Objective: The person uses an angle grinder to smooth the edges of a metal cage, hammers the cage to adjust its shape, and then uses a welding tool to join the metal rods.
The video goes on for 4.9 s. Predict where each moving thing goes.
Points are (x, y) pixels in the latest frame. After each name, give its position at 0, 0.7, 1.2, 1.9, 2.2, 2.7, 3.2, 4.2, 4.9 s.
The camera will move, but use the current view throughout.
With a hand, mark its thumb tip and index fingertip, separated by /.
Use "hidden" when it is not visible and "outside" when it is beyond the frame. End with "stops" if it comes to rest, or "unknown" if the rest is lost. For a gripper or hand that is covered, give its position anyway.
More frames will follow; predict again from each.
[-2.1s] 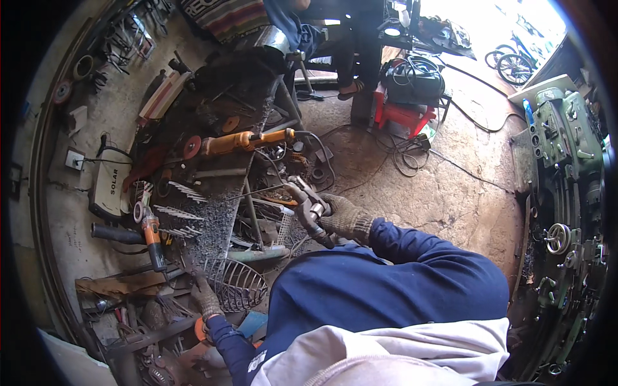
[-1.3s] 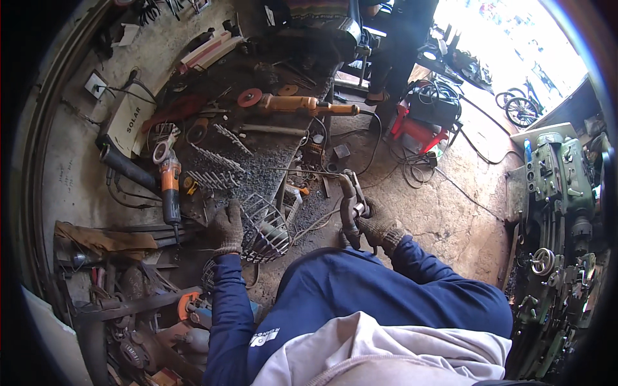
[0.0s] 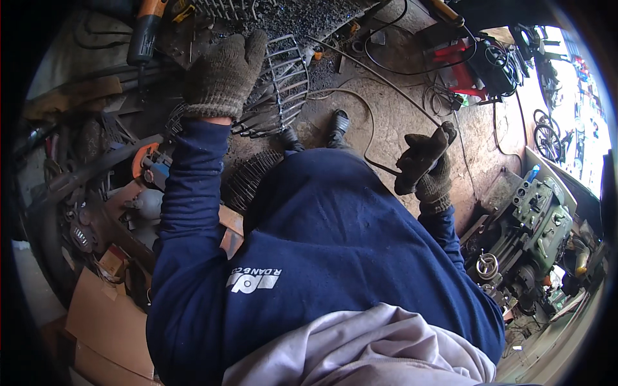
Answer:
welding electrode holder with rod: (425, 157) (422, 146) (422, 146) (420, 147) (420, 148) (423, 148) (419, 150) (421, 147) (415, 148)
left hand: (263, 42)/(239, 51) (244, 29)/(225, 38) (250, 33)/(226, 43) (254, 34)/(228, 45) (252, 37)/(230, 44) (253, 32)/(241, 33) (242, 37)/(232, 32) (252, 25)/(229, 36) (248, 36)/(231, 27)
right hand: (405, 163)/(409, 137) (406, 154)/(408, 127) (403, 151)/(408, 128) (403, 152)/(407, 127) (401, 145)/(405, 126) (407, 146)/(408, 126) (400, 151)/(404, 128) (405, 143)/(406, 125) (399, 150)/(401, 128)

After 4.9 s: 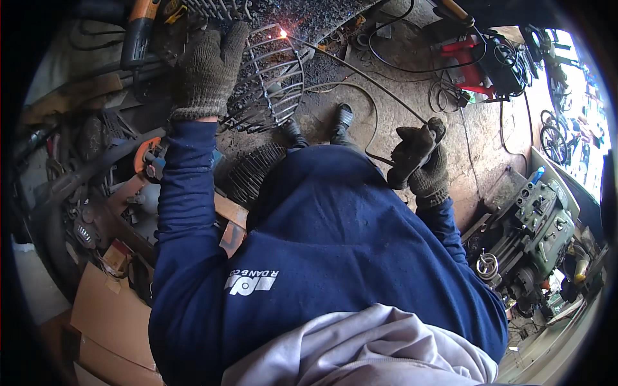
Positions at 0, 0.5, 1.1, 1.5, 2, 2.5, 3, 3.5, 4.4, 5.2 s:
curved metal rod cage: (265, 79) (264, 80) (264, 80) (264, 80) (263, 81) (264, 81) (264, 81) (263, 82) (261, 83) (246, 64)
left hand: (243, 36)/(227, 25) (240, 37)/(224, 28) (242, 35)/(226, 31) (241, 34)/(223, 36) (241, 36)/(221, 39) (239, 31)/(227, 20) (242, 32)/(224, 39) (236, 41)/(220, 25) (242, 31)/(225, 32) outside/(205, 18)

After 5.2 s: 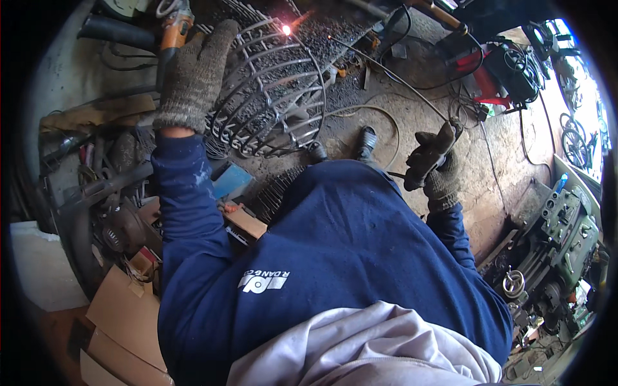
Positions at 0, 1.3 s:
curved metal rod cage: (266, 91) (279, 36)
left hand: (234, 32)/(228, 51) outside

